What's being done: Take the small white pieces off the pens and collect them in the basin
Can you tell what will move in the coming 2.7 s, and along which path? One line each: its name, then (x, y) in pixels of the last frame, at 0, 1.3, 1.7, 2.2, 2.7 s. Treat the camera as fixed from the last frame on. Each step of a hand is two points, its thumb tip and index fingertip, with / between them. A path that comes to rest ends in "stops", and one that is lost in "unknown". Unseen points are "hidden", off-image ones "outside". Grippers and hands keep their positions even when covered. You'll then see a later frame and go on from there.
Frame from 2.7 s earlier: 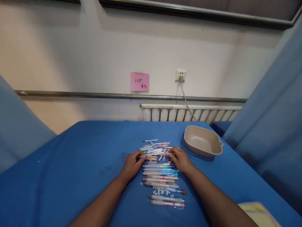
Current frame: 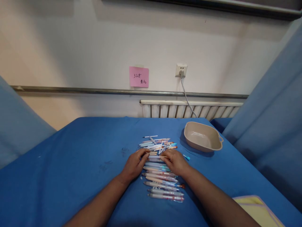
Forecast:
left hand: (149, 156)/(152, 154) (146, 153)/(148, 150) (141, 147)/(141, 146) (147, 156)/(149, 155) (151, 161)/(154, 159)

